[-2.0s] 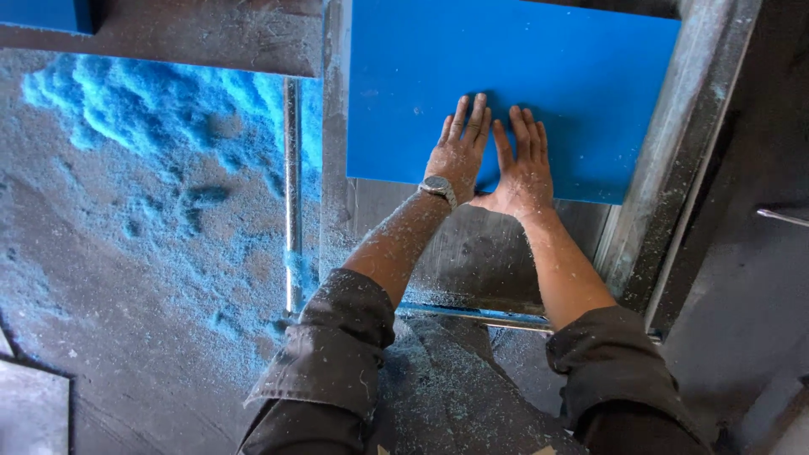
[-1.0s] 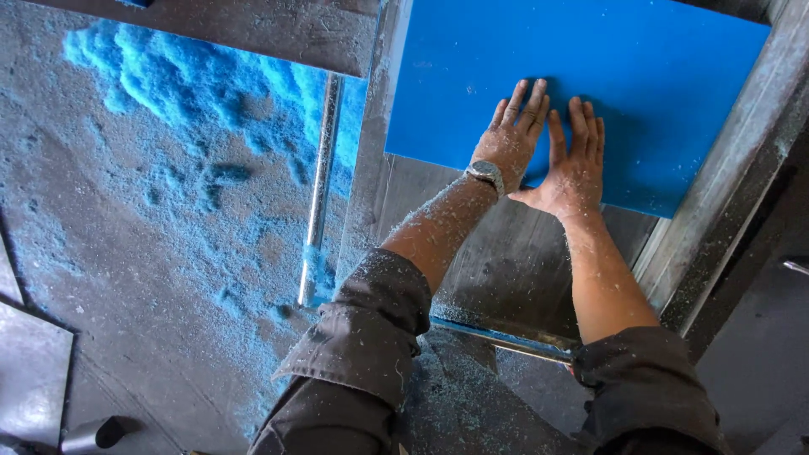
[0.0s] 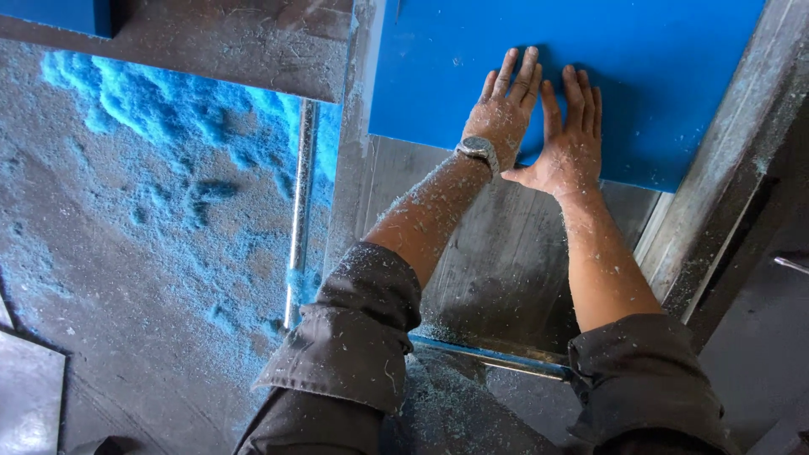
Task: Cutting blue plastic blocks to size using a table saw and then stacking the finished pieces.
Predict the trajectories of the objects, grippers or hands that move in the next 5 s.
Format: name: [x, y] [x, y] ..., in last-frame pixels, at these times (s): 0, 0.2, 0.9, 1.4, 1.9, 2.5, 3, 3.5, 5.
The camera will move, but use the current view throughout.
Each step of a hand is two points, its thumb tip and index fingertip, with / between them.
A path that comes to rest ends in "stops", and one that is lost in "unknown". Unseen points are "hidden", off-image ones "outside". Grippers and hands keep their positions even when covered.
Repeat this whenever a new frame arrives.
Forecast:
blue plastic slab: [556, 70] [562, 54] [574, 24] [578, 4] outside outside outside stops
left hand: [513, 124]/[538, 63] [510, 122]/[539, 55] [512, 101]/[547, 9] [521, 79]/outside [540, 42]/outside outside [442, 306]/[443, 284] [284, 372]/[281, 340] outside
right hand: [505, 168]/[548, 81] [508, 157]/[553, 68] [514, 122]/[565, 30] [521, 104]/[573, 6] [531, 73]/outside outside [547, 50]/[581, 8] [444, 234]/[475, 215] [129, 209]/[155, 204]

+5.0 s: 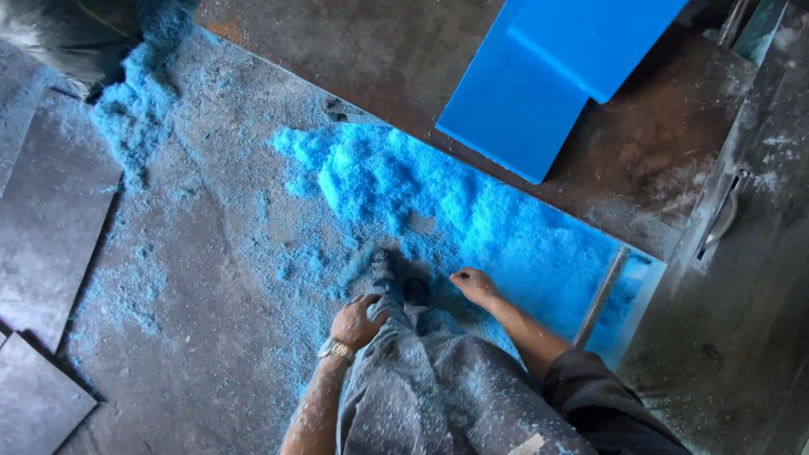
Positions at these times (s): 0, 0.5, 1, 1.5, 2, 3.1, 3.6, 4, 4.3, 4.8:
blue plastic slab: [597, 32] [597, 32] [533, 16] [520, 39] [468, 115] outside outside outside outside outside
left hand: [388, 312]/[379, 294] [415, 239]/[410, 227] [470, 195]/[457, 201] [473, 159]/[466, 178] [406, 215]/[413, 227] outside outside outside outside outside
right hand: [451, 277]/[457, 277] [462, 238]/[465, 238] [574, 6]/outside outside/[584, 2] [529, 37]/[529, 66] unknown

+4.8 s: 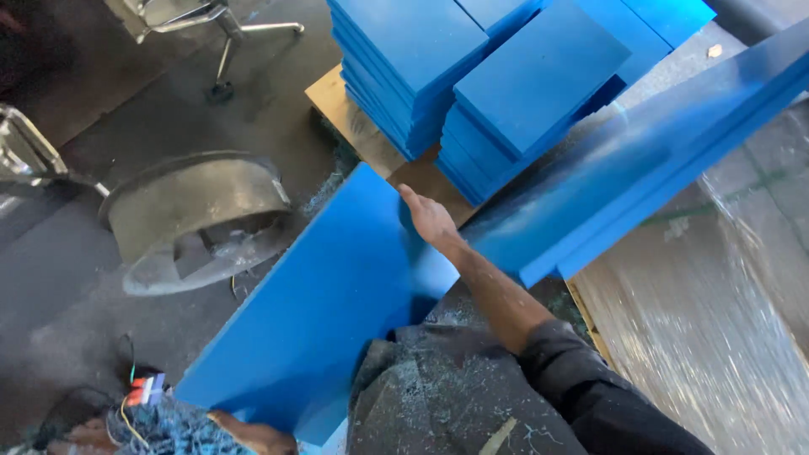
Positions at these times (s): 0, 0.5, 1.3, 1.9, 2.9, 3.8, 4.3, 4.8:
blue plastic slab: [322, 310] [392, 147] [539, 54] [547, 56] [538, 76] hidden hidden hidden
left hand: [211, 419]/[214, 410] [291, 160]/[302, 172] [453, 118]/[460, 143] [483, 101]/[482, 134] [322, 151]/[316, 153] unknown
right hand: [408, 194]/[408, 194] [484, 105]/[489, 138] [561, 61]/[586, 41] [584, 65]/[635, 63] [358, 233]/[367, 234] outside outside outside

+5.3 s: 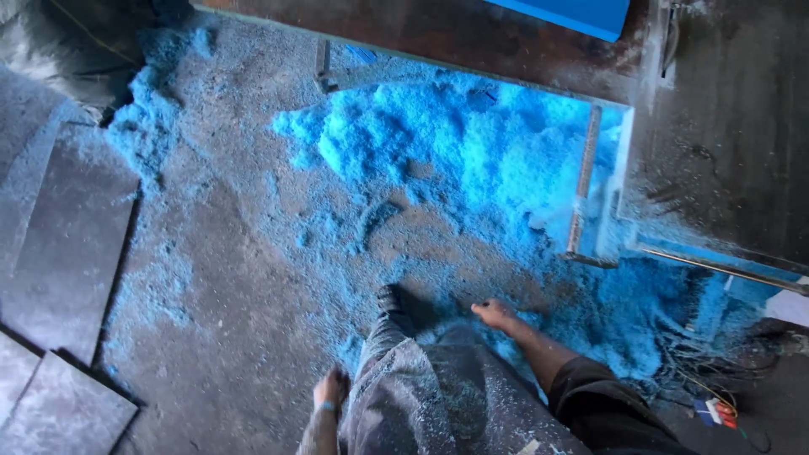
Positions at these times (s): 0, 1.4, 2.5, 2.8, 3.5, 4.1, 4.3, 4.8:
long blue plastic sheet: [569, 15] [440, 66] [567, 134] [611, 145] [558, 184] [631, 137] [652, 130] [671, 129]
left hand: [337, 359]/[342, 369] [291, 35]/[269, 31] [405, 107]/[375, 117] [422, 119]/[390, 125] [426, 97]/[408, 107] [456, 91]/[426, 105] [480, 84]/[447, 97] [504, 82]/[465, 94]
right hand: [470, 305]/[476, 309] [466, 31]/[494, 19] [690, 184]/[714, 190] [799, 144]/[802, 154] [774, 248]/[753, 280] [768, 197]/[753, 223] [776, 183]/[770, 209] [792, 186]/[798, 220]

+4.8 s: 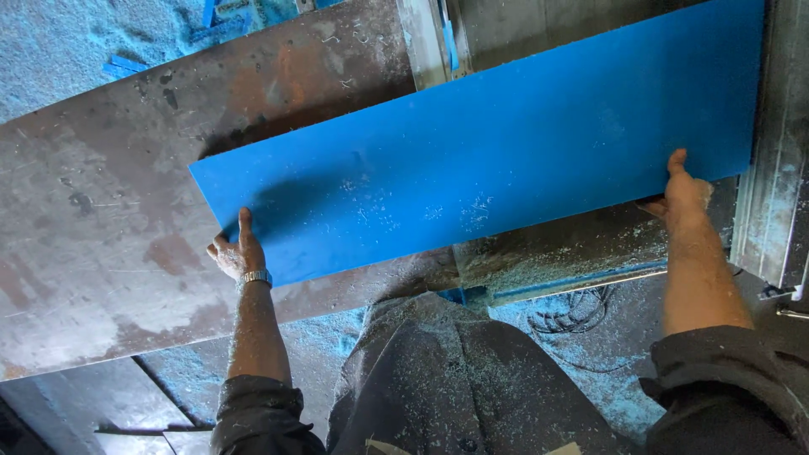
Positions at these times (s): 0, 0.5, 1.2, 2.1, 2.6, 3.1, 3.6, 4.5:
long blue plastic sheet: [487, 145] [489, 141] [474, 143] stops
left hand: [246, 209]/[222, 234] [248, 203]/[223, 226] [283, 216]/[226, 211] [380, 260]/[337, 211] stops
right hand: [675, 149]/[693, 176] [680, 147]/[707, 173] [659, 159]/[700, 182] [573, 209]/[611, 163] stops

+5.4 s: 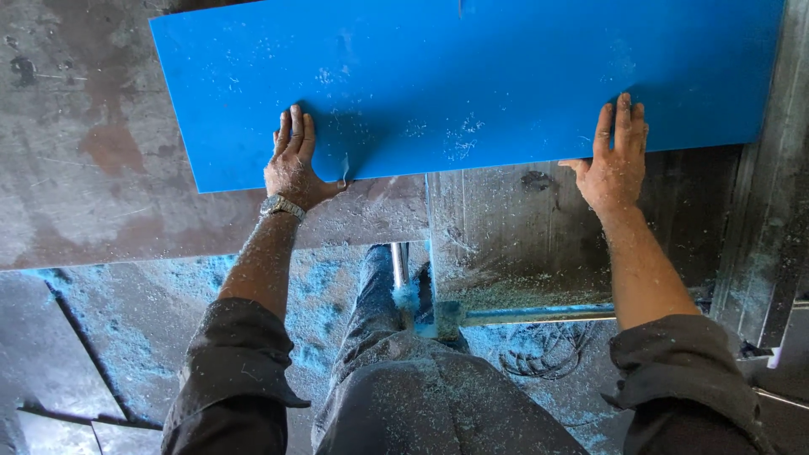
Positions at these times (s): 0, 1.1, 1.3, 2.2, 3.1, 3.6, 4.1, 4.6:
long blue plastic sheet: [465, 78] [460, 74] [463, 77] [468, 94] [466, 102] hidden hidden hidden
cut blue plastic piece: hidden hidden hidden hidden hidden [313, 104] [300, 88] hidden
cut blue plastic piece: hidden hidden hidden hidden hidden [607, 81] [502, 19] hidden
left hand: [347, 184]/[304, 113] [347, 184]/[305, 112] [349, 181]/[305, 111] [348, 179]/[305, 107] [347, 177]/[304, 102] [338, 165]/[295, 89] [324, 151]/[284, 80] unknown
right hand: [562, 162]/[611, 105] [561, 160]/[614, 102] [561, 158]/[613, 101] [563, 155]/[615, 101] [565, 151]/[615, 100] [574, 135]/[621, 82] [661, 55]/[673, 36] [506, 330]/[528, 311]

